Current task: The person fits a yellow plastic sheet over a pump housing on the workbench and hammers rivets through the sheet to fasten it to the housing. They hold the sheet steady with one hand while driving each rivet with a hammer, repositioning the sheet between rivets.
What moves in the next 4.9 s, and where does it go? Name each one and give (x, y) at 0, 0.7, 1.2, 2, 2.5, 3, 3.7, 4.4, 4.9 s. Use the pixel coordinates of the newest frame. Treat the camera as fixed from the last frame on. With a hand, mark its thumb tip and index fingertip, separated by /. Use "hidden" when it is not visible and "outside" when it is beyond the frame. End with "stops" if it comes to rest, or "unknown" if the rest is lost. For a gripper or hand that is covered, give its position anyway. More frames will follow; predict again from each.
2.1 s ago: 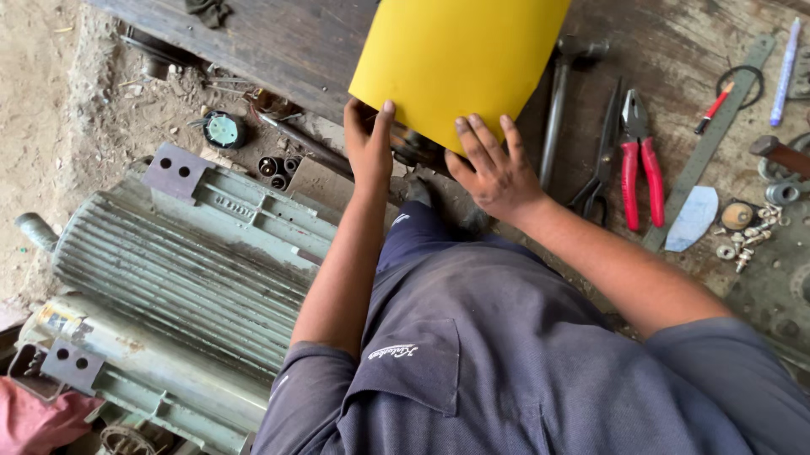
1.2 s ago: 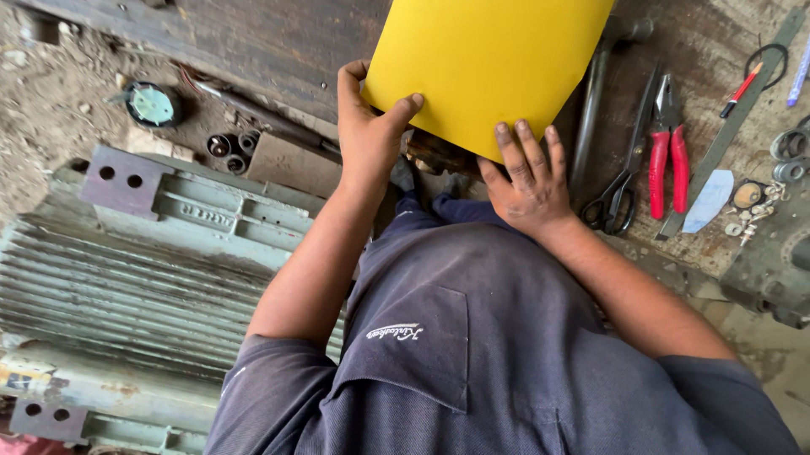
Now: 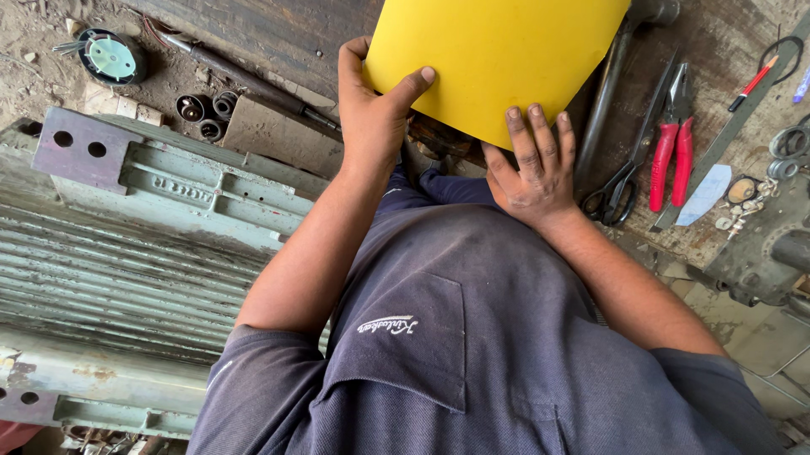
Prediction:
yellow plastic sheet: (497, 48) (497, 45) (494, 48) (491, 52) (492, 61) (487, 67) (487, 68) (486, 75) (483, 66)
left hand: (425, 70)/(383, 45) (428, 74)/(431, 57) (422, 106)/(428, 69) (402, 106)/(415, 66) (404, 99)/(414, 65) (405, 92)/(413, 82) (408, 91)/(414, 82) (402, 94)/(417, 71) (402, 114)/(408, 70)
right hand: (492, 155)/(484, 138) (493, 160)/(489, 142) (490, 161)/(504, 158) (485, 154)/(495, 149) stops

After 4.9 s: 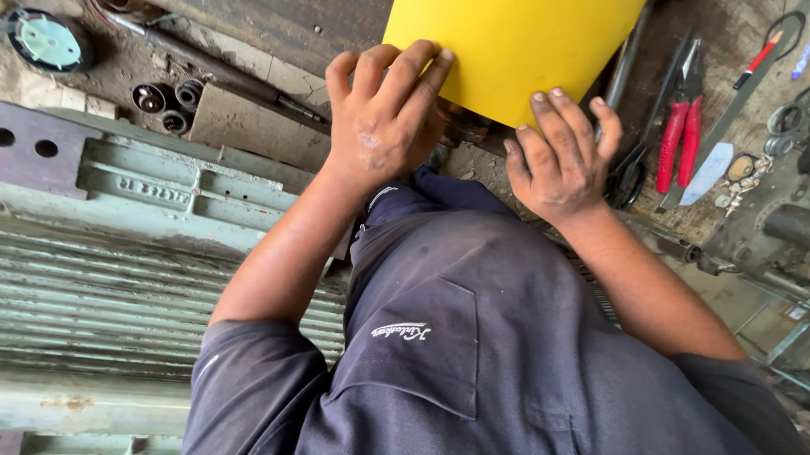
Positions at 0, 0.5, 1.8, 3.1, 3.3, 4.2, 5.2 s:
yellow plastic sheet: (515, 45) (524, 27) (518, 17) (502, 54) (500, 53) (496, 49) (492, 53)
ball-peen hammer: (628, 53) (628, 53) (600, 56) (579, 140) (578, 140) (604, 137) (577, 136)
left hand: (429, 101)/(442, 51) (496, 90)/(519, 46) (522, 84)/(588, 38) (522, 92)/(576, 35) (520, 93)/(575, 37) (513, 90)/(571, 33) (502, 86)/(563, 39)
right hand: (512, 138)/(526, 133) (513, 139)/(524, 126) (591, 51)/(633, 25) (557, 144)/(579, 120) (559, 143)/(580, 120) (579, 139)/(598, 112) (549, 140)/(569, 117)

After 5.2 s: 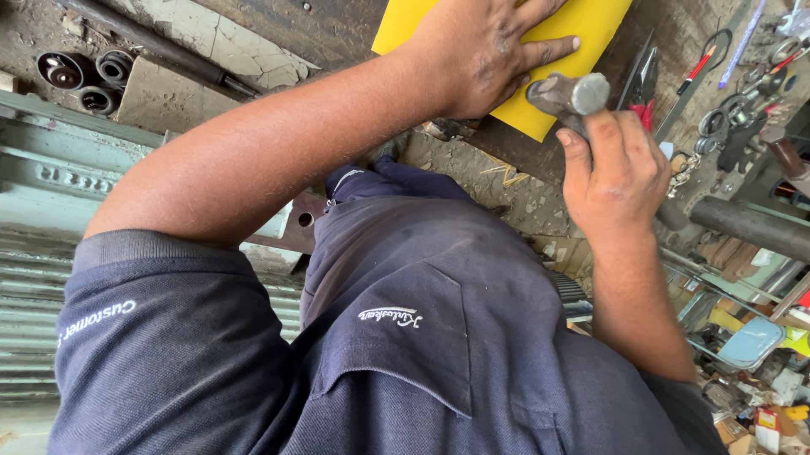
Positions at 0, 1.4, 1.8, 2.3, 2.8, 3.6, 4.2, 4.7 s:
yellow plastic sheet: (506, 44) (509, 28) (512, 27) (509, 30) (508, 29) (505, 35) (509, 33) (510, 29)
ball-peen hammer: (589, 130) (594, 137) (585, 142) (580, 143) (570, 141) (579, 139) (591, 129) (602, 114)
right hand: (563, 133)/(584, 111) (561, 134)/(586, 120) (552, 136)/(573, 116) (553, 138)/(573, 122) (555, 143)/(581, 125) (567, 144)/(589, 128) (571, 129)/(592, 99) (576, 111)/(593, 79)

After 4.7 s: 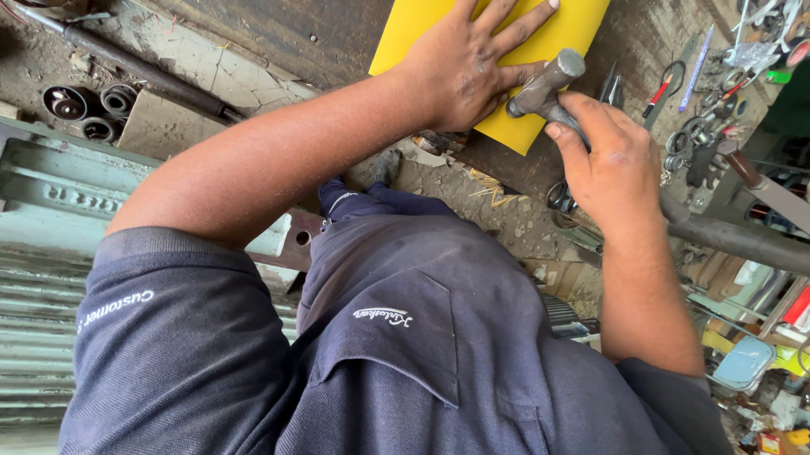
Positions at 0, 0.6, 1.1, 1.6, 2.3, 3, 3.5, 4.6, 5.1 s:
yellow plastic sheet: (491, 56) (494, 55) (497, 48) (497, 57) (500, 53) (503, 54) (505, 49) stops
ball-peen hammer: (575, 126) (574, 128) (594, 139) (551, 167) (558, 160) (580, 131) (586, 115) (578, 118) (580, 124)
left hand: (503, 101)/(556, 57) (504, 103)/(555, 62) (498, 124)/(554, 64) (490, 137)/(553, 67) (493, 133)/(554, 62) stops
right hand: (552, 124)/(565, 96) (551, 128)/(563, 105) (570, 136)/(602, 121) (530, 159)/(553, 139) (538, 153)/(561, 135) (561, 135)/(577, 114) (559, 121)/(571, 95) (558, 127)/(566, 99) (565, 124)/(578, 102)

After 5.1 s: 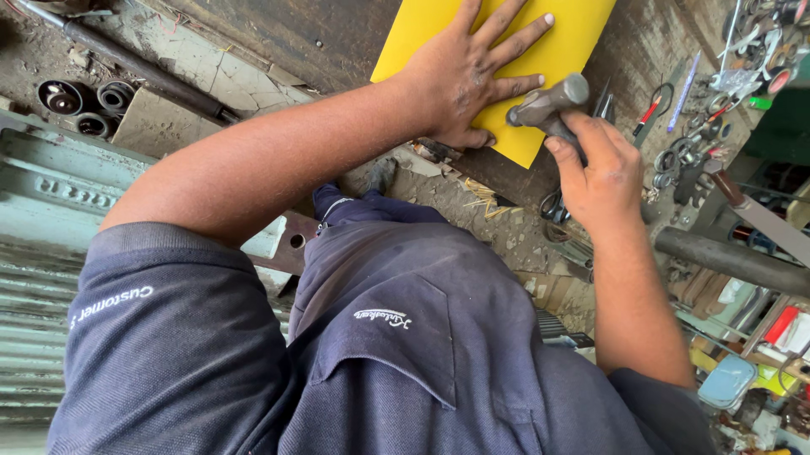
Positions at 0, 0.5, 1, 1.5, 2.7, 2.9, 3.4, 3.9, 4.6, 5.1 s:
yellow plastic sheet: (495, 61) (494, 62) (494, 60) (493, 58) (497, 54) (496, 56) (490, 61) (488, 62) (488, 67) (475, 82)
ball-peen hammer: (567, 139) (563, 143) (562, 143) (566, 138) (563, 138) (561, 137) (558, 146) (563, 142) (573, 156) (542, 146)
left hand: (483, 142)/(547, 78) (482, 141)/(544, 76) (482, 141)/(544, 76) (480, 139)/(542, 76) (482, 135)/(543, 70) (482, 136)/(544, 71) (492, 121)/(539, 78) (492, 118)/(540, 75) (495, 119)/(541, 82) (486, 134)/(540, 82)
right hand: (553, 139)/(565, 119) (548, 144)/(562, 123) (549, 144)/(564, 122) (549, 137)/(565, 116) (551, 136)/(568, 121) (552, 136)/(567, 123) (550, 146)/(562, 129) (549, 142)/(565, 125) (572, 163)/(587, 147) (545, 138)/(564, 128)

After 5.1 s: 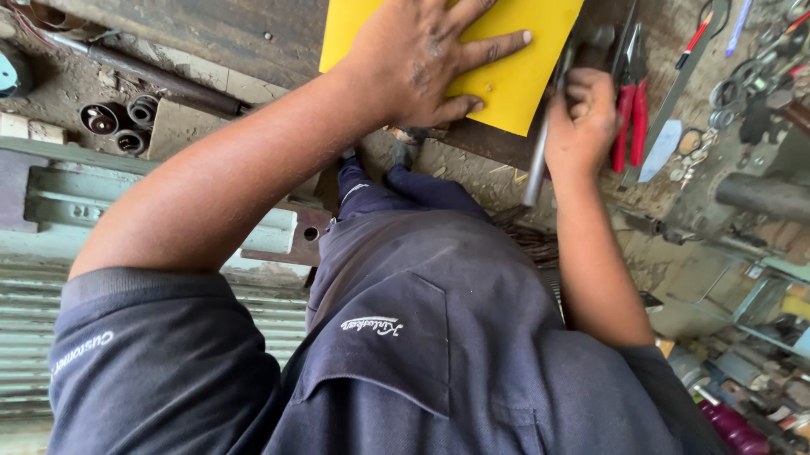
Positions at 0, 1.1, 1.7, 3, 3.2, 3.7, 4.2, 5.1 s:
yellow plastic sheet: (453, 44) (457, 45) (459, 45) (430, 53) (427, 57) (438, 44) (433, 29) outside
ball-peen hammer: (553, 101) (553, 67) stops
left hand: (476, 102)/(530, 31) (473, 114)/(531, 30) (481, 97)/(530, 30) (454, 99)/(494, 20) (452, 100)/(476, 22) (451, 104)/outside (446, 92)/outside (423, 64)/outside
right hand: (558, 90)/(579, 75) (505, 99)/(507, 84) (498, 97)/(502, 87) (478, 98)/(539, 34) (467, 100)/(534, 40) (463, 101)/(539, 42) (460, 86)/(534, 29) (447, 42)/outside

